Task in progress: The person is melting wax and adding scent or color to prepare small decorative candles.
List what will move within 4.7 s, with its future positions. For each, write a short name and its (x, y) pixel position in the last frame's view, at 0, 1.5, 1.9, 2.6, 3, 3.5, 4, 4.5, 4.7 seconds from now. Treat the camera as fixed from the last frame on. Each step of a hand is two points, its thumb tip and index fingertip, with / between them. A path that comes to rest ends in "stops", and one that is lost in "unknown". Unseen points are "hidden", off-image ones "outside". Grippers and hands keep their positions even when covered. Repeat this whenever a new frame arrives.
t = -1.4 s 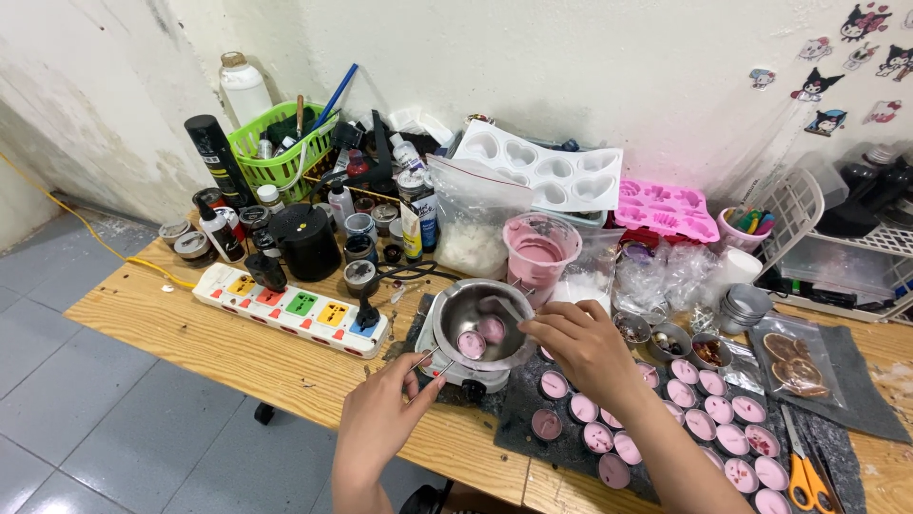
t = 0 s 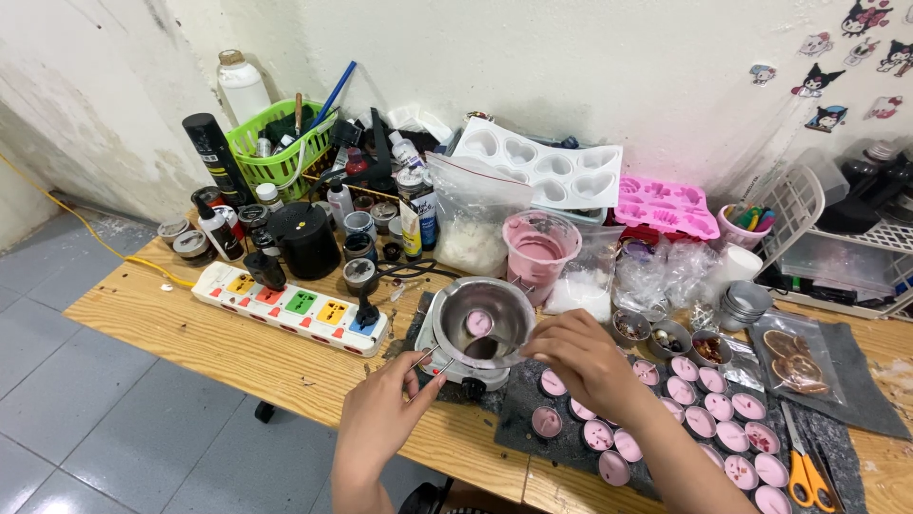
metal spoon: (505, 354) (516, 314) (495, 335) (521, 312) (520, 325) (505, 320) (501, 315) (510, 317) (515, 324)
pink tealight tin: (479, 323) (469, 339) (466, 327) (473, 316) (467, 313) (461, 319) (469, 339) stops
left hand: (441, 383)/(424, 360) (443, 385)/(424, 360) (444, 385)/(425, 363) (457, 397)/(441, 374) (494, 405)/(514, 403) (522, 395)/(545, 408) (516, 402)/(541, 415) stops
right hand: (541, 354)/(529, 348) (543, 343)/(532, 328) (530, 358)/(518, 346) (553, 342)/(546, 327) (541, 349)/(535, 335) (529, 348)/(525, 335) (529, 353)/(519, 333) (533, 353)/(523, 335) (540, 352)/(530, 338)

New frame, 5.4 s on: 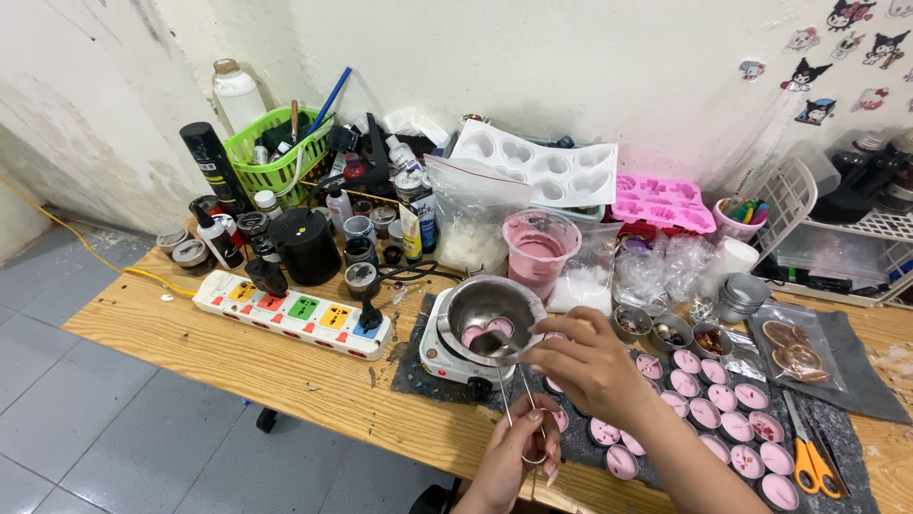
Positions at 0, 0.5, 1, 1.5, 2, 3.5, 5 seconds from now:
metal spoon: (508, 351) (501, 312) (497, 321) (499, 320) (498, 323) (515, 310) (518, 329)
left hand: (536, 411)/(554, 416) (536, 412)/(555, 417) (523, 379)/(542, 383) (512, 385)/(530, 395) stops
right hand: (533, 363)/(525, 352) (536, 349)/(522, 330) (534, 354)/(515, 336) (530, 351)/(517, 336) (529, 356)/(513, 340) (533, 344)/(527, 327) (523, 331)/(528, 320)

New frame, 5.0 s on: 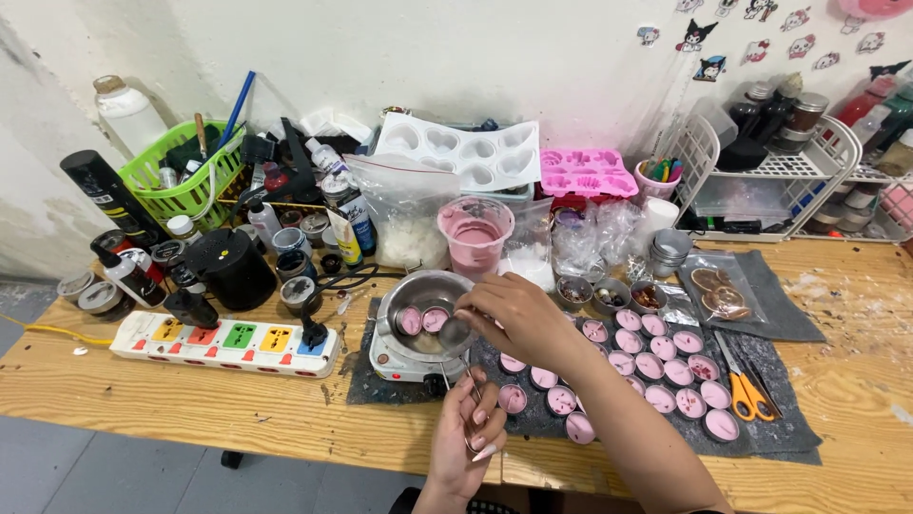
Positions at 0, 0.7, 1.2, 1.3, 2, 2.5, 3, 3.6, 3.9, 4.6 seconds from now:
metal spoon: (458, 323) (445, 299) (452, 293) (451, 293) (450, 297) (450, 299) (452, 302) (459, 285) (448, 300) (453, 297)
left hand: (466, 379)/(483, 380) (466, 378)/(483, 380) (466, 376)/(483, 380) (467, 375)/(484, 380) (465, 376)/(483, 378) (465, 377)/(483, 380) (466, 377)/(482, 378) (464, 377)/(481, 376) (464, 378)/(483, 374) (447, 384)/(472, 373)
right hand: (463, 323)/(466, 311) (463, 323)/(457, 310) (468, 318)/(462, 305) (464, 321)/(461, 307) (464, 320)/(461, 307) (465, 322)/(461, 308) (464, 323)/(461, 311) (483, 301)/(474, 289) (466, 320)/(459, 308) (474, 321)/(466, 309)

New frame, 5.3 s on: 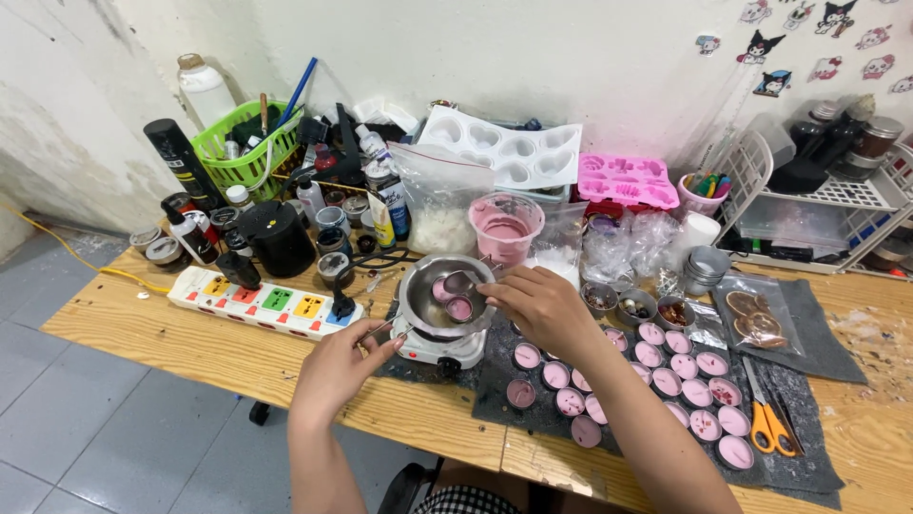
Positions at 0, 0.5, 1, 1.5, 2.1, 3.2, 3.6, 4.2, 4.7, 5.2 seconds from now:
metal tweezers: (779, 407) (779, 407) (779, 407) (779, 407) (779, 407) (779, 407) (779, 407) (765, 378) (633, 332) (478, 277)
pink tealight tin: (442, 291) (442, 288) (442, 291) (444, 298) (461, 280) (436, 309) stops
left hand: (402, 346)/(385, 335) (407, 341)/(387, 323) (402, 343)/(385, 324) (400, 340)/(384, 321) (405, 347)/(389, 330) (415, 368)/(400, 340) (441, 385)/(436, 350) (484, 358)/(503, 353) (500, 365)/(521, 362) (505, 375)/(524, 374)
right hand: (493, 304)/(481, 286) (488, 308)/(477, 291) (484, 312)/(476, 298) (476, 313)/(469, 296) (483, 295)/(481, 284) (493, 280)/(494, 277) (520, 274)/(525, 251) (766, 395)/(782, 392) (734, 342)/(745, 330) (506, 301)/(495, 291)

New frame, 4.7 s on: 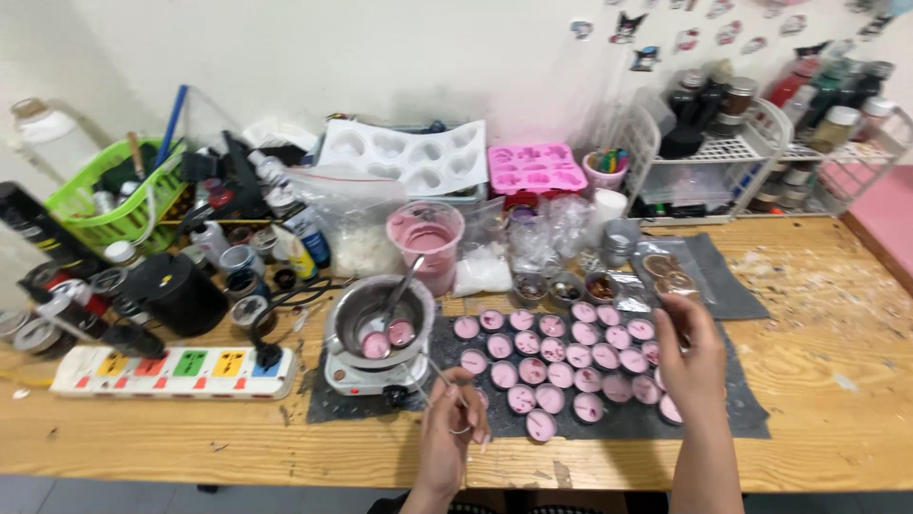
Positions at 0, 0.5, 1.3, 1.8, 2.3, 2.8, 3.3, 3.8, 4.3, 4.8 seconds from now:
metal tweezers: (576, 324) (394, 308) (397, 312) (401, 302) (388, 304) (373, 322) (363, 332) (362, 332) (360, 341) (358, 331)
left hand: (449, 389)/(470, 379) (455, 398)/(474, 392) (455, 397)/(474, 393) (456, 397)/(475, 393) (456, 397)/(477, 393) (448, 404)/(470, 397) stops
right hand: (659, 313)/(666, 300) (440, 323)/(428, 315) (434, 309)/(428, 303) (438, 296)/(430, 290) (419, 298)/(418, 291) (405, 318)/(400, 313) (400, 319)/(390, 312) (398, 320)/(395, 313) (397, 330)/(385, 324) (396, 319)/(393, 312)

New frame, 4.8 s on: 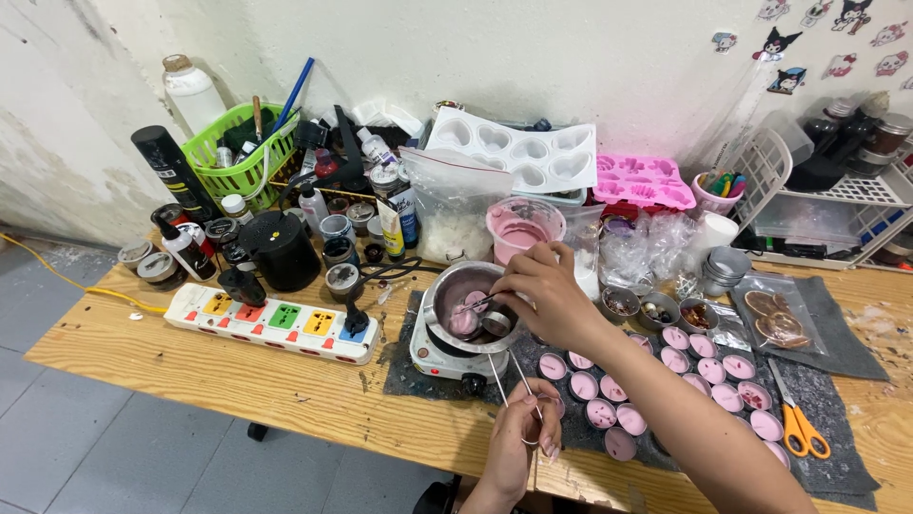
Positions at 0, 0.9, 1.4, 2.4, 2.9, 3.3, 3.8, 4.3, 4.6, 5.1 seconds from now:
metal tweezers: (482, 303) (516, 291) (511, 299) (560, 311) (561, 310) (584, 302) (560, 321) (560, 315) (570, 309) (562, 283)
pink tealight tin: (495, 324) (496, 323) (496, 324) (519, 314) (522, 315) (547, 306) (537, 336) (539, 325) stops
left hand: (530, 398)/(553, 397) (528, 396)/(553, 397) (527, 394)/(553, 397) (525, 392)/(548, 395) (499, 375)/(531, 382) stops
right hand: (499, 301)/(497, 294) (528, 293)/(534, 282) (540, 307)/(534, 297) (583, 317)/(584, 309) (583, 320)/(586, 309) (606, 310)/(609, 300) (582, 326)/(582, 317) (587, 320)/(575, 309) (594, 316)/(583, 303) (573, 293)/(574, 278)

